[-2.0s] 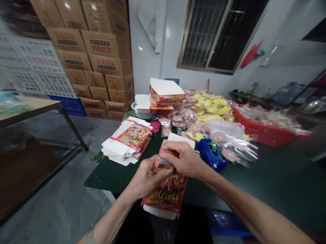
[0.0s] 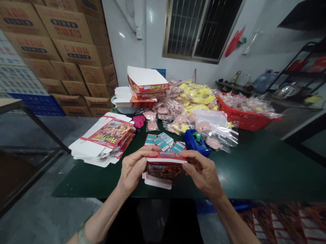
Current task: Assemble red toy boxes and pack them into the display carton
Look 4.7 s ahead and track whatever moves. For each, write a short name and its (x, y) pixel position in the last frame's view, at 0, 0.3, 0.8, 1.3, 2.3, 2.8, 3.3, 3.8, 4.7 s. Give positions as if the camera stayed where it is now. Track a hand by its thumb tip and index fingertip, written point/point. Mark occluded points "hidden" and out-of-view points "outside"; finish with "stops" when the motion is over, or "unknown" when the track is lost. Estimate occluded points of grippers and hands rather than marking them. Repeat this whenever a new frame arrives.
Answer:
left hand: (149, 158)/(157, 155) (157, 159)/(162, 156) (158, 166)/(162, 155) (163, 165)/(159, 152) (162, 165)/(154, 152) (163, 164)/(154, 152) (163, 165)/(156, 155) (165, 169)/(163, 158) (163, 171)/(162, 160)
right hand: (183, 162)/(178, 156) (180, 164)/(176, 158) (184, 164)/(176, 157) (180, 165)/(176, 157) (206, 140)/(206, 141) (208, 150)/(207, 150) (196, 167)/(195, 175) (169, 164)/(171, 179) (173, 180)/(173, 174)

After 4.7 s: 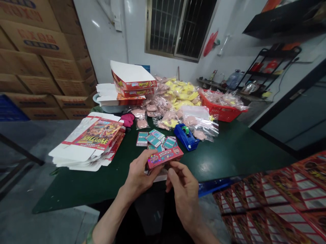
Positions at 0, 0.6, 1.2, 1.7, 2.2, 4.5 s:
red toy box: (165, 161) (162, 172) (160, 159) (146, 164) (132, 169) hidden
pink toy in clear bag: (142, 123) (142, 123) (142, 123) (139, 122) (147, 118) hidden
left hand: (161, 165)/(159, 154) (163, 175)/(163, 168) (146, 166)/(131, 150) unknown
right hand: (171, 170)/(170, 166) (167, 157)/(176, 164) (175, 160)/(174, 158) (144, 120)/(144, 121) (146, 112)/(147, 114) (171, 166)/(167, 163)

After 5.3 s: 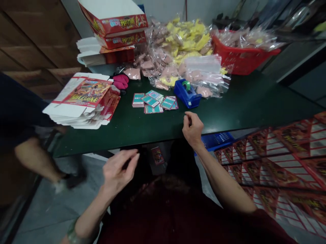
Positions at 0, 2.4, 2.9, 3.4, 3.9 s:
red toy box: (157, 155) hidden hidden (140, 162) hidden
left hand: (136, 155)/(137, 150) (126, 138)/(125, 130) (125, 139)/(124, 130) (125, 139)/(125, 130) (91, 131)/(108, 118)

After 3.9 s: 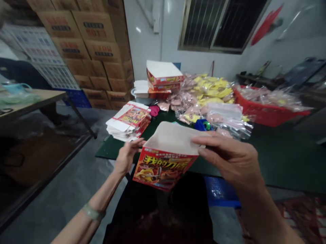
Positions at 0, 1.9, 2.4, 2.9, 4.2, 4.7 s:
red toy box: (166, 161) hidden hidden (156, 124) (157, 132) (149, 140)
pink toy in clear bag: hidden hidden (175, 102) (187, 96) (162, 129) hidden
right hand: (196, 151)/(189, 144) (178, 115)/(177, 111) (172, 98)/(173, 97) (192, 85)/(191, 95) (162, 122)/(155, 115) (159, 139)/(151, 137)

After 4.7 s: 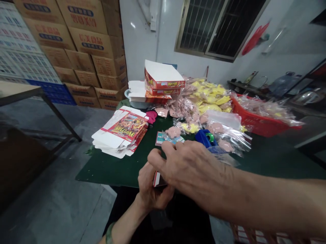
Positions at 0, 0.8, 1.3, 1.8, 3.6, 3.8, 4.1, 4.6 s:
red toy box: (160, 180) (138, 166) (136, 165) (131, 164) (113, 160) (113, 161) (108, 160) (107, 162)
pink toy in clear bag: (173, 131) (173, 131) (173, 131) (173, 131) (172, 130) (169, 129) (169, 124) (167, 126)
teal trading card: (188, 147) (188, 147) (189, 146) (188, 147) (172, 169) stops
left hand: (173, 181)/(167, 177) (140, 168)/(132, 171) (136, 166)/(128, 169) (128, 163)/(121, 163) (114, 162)/(109, 159) (112, 163)/(107, 164) (107, 162)/(103, 164) (106, 165)/(103, 168)
right hand: (169, 170)/(158, 168) (187, 131)/(188, 129) (189, 154)/(190, 154) (182, 152)/(183, 144) (173, 138)/(177, 136) (172, 135)/(176, 133) (175, 128)/(178, 126) (183, 123)/(186, 126)

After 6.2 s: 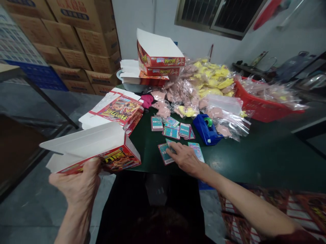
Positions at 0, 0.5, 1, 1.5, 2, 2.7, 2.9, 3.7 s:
red toy box: (93, 150) (114, 152) (137, 153) (159, 155) (156, 153) (158, 147) (158, 146) (161, 152)
teal trading card: (166, 153) (172, 158) (184, 145) (184, 150) hidden hidden hidden hidden
right hand: (173, 154)/(165, 150) (180, 165)/(175, 164) (186, 146)/(193, 135) (200, 156)/(190, 153) (142, 175)/(139, 151) (170, 152)/(178, 137) (174, 156)/(176, 144) (178, 159)/(178, 149)

